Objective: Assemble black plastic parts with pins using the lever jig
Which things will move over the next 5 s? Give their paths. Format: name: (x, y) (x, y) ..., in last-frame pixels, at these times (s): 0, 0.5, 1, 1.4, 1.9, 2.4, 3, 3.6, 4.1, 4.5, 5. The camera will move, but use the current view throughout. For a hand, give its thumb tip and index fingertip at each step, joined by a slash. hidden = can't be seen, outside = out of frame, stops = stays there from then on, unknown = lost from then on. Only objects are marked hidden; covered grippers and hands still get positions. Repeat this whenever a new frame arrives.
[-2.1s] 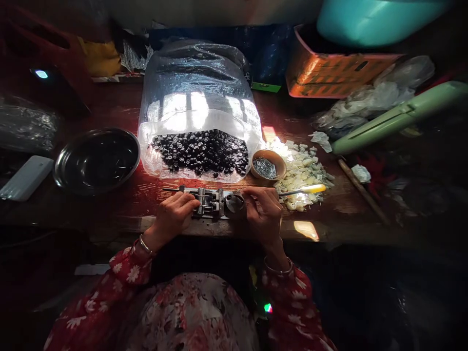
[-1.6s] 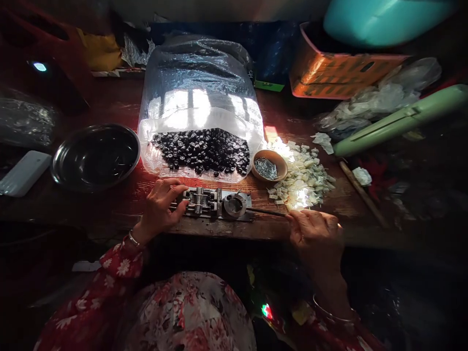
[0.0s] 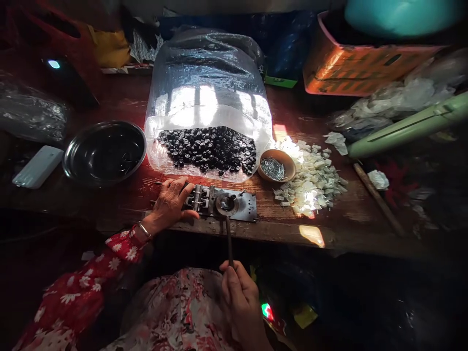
metal jig lever with yellow handle: (230, 257) (234, 262) (265, 254) (300, 212) (300, 195) stops
black plastic assembly with pins: (200, 200) (200, 200) (200, 200) (201, 198) (152, 151) hidden hidden hidden hidden hidden hidden
small black plastic part: hidden hidden hidden hidden hidden (170, 163) (179, 174) (193, 200) (193, 199) hidden hidden
small black plastic part: hidden hidden hidden hidden hidden (220, 171) (225, 185) (214, 202) (214, 203) hidden hidden
left hand: (201, 217)/(195, 186) (200, 215)/(194, 186) (193, 203)/(201, 202) (198, 202)/(200, 205) (151, 166)/(148, 165) (172, 164)/(170, 161) (181, 178)/(182, 172) (190, 202)/(194, 200) (190, 201)/(193, 201) (173, 170)/(175, 165) (180, 172)/(182, 169)
right hand: (229, 265)/(221, 272) (228, 265)/(221, 271) (265, 259)/(263, 261) (272, 209)/(269, 207) (246, 185)/(242, 187) (220, 169)/(221, 172) (227, 184)/(225, 184) (216, 203)/(215, 204) (215, 205)/(215, 206) (212, 172)/(206, 173) (213, 170)/(212, 171)

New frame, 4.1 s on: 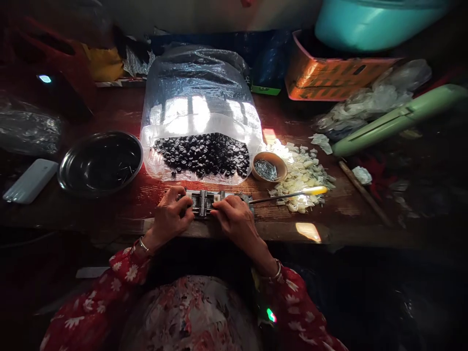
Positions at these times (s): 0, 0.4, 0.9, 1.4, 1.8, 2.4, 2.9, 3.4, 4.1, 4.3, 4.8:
small black plastic part: hidden (173, 173) (177, 177) (190, 195) (194, 197) (194, 197) (195, 196) hidden hidden hidden hidden
small black plastic part: hidden (203, 174) (208, 172) (214, 196) (214, 197) (213, 198) (214, 197) hidden hidden hidden hidden
left hand: (189, 206)/(192, 206) (171, 177)/(172, 172) (178, 179)/(179, 176) (191, 196)/(192, 196) (194, 198)/(194, 198) (194, 197)/(194, 198) (193, 194)/(193, 199) (192, 194)/(192, 195) stops
right hand: (213, 209)/(213, 210) (208, 177)/(203, 178) (210, 175)/(208, 176) (215, 198)/(213, 199) (215, 196)/(216, 201) (214, 197)/(215, 202) (215, 197)/(214, 200) (231, 188)/(227, 189) (264, 164)/(259, 166) (259, 166)/(257, 169) (271, 158)/(265, 163)

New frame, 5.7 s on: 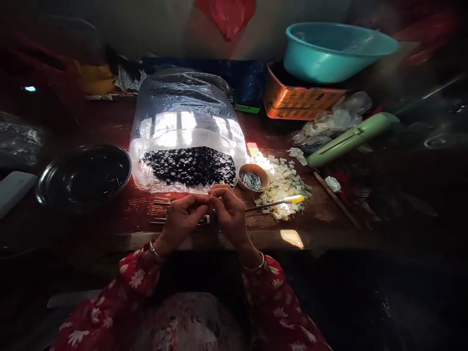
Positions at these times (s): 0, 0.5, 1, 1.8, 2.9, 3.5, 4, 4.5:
metal jig lever with yellow handle: (274, 204) (274, 204) (274, 204) (274, 204) (274, 204) (278, 223) (264, 258) (250, 268)
thin metal pins: (211, 198) (209, 205) (210, 208) (212, 208) hidden hidden hidden hidden
left hand: (210, 206)/(211, 203) (189, 209)/(193, 211) (192, 208)/(196, 208) (194, 208)/(198, 207) (185, 220)/(193, 218) (184, 216)/(184, 205) (185, 226)/(182, 201) (190, 233)/(181, 202)
right hand: (211, 196)/(212, 203) (212, 204)/(210, 207) (214, 206)/(212, 210) (216, 207)/(215, 210) (219, 207)/(217, 210) (279, 225)/(277, 220) (266, 268)/(272, 281) (251, 282)/(250, 295)

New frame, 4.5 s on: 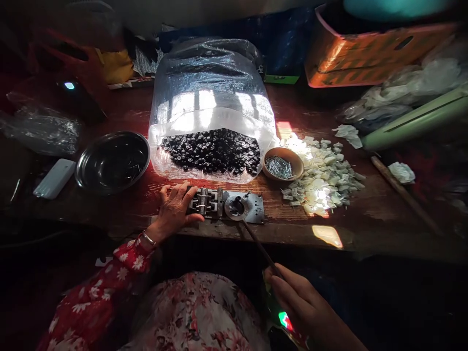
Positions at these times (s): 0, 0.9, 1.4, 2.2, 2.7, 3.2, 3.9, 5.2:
metal jig lever with yellow handle: (269, 261) (273, 258) (276, 257) (287, 221) (304, 207) (305, 194) stops
left hand: (205, 219)/(197, 189) (205, 218)/(197, 189) (197, 207)/(204, 203) (160, 176)/(158, 176) (178, 168)/(178, 165) (188, 165)/(190, 163) (191, 197)/(196, 195) (195, 204)/(198, 205)

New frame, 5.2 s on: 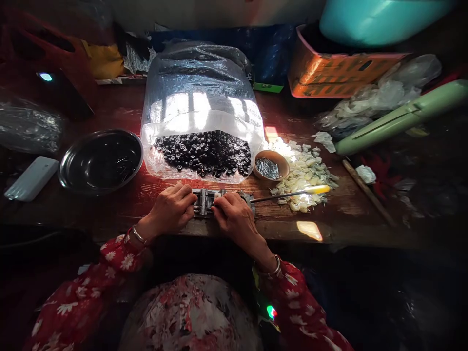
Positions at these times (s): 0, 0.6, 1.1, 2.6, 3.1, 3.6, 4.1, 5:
left hand: (191, 204)/(194, 205) (192, 207)/(190, 209) (193, 185)/(194, 182) (193, 194)/(191, 197) (192, 193)/(190, 197) (193, 193)/(192, 196) (192, 193)/(192, 196) (196, 194)/(202, 194)
right hand: (215, 206)/(214, 207) (214, 205)/(215, 211) (220, 193)/(216, 194) (215, 197)/(211, 196) (214, 195)/(210, 195) (264, 165)/(262, 166) (274, 162)/(267, 166) (213, 191)/(213, 196)

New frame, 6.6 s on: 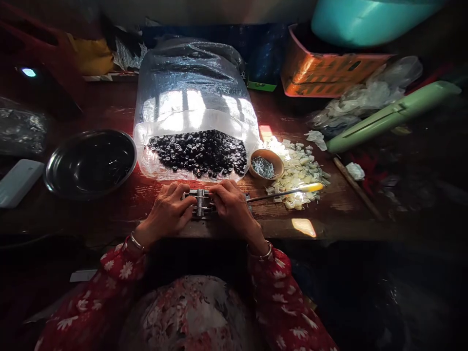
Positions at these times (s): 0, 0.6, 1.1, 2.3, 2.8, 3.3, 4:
metal jig lever with yellow handle: (287, 193) (287, 193) (287, 193) (267, 251) (251, 260) (231, 259) (267, 243)
left hand: (191, 207)/(194, 204) (189, 204)/(191, 196) (189, 205)/(191, 196) (192, 218)/(189, 190) (194, 219)/(189, 190) (195, 218)/(189, 191) (192, 207)/(192, 209)
right hand: (212, 193)/(208, 195) (213, 198)/(211, 200) (210, 206)/(210, 198) (271, 261)/(286, 282) (254, 270)/(256, 291) (233, 272)/(220, 284) (272, 249)/(277, 260)

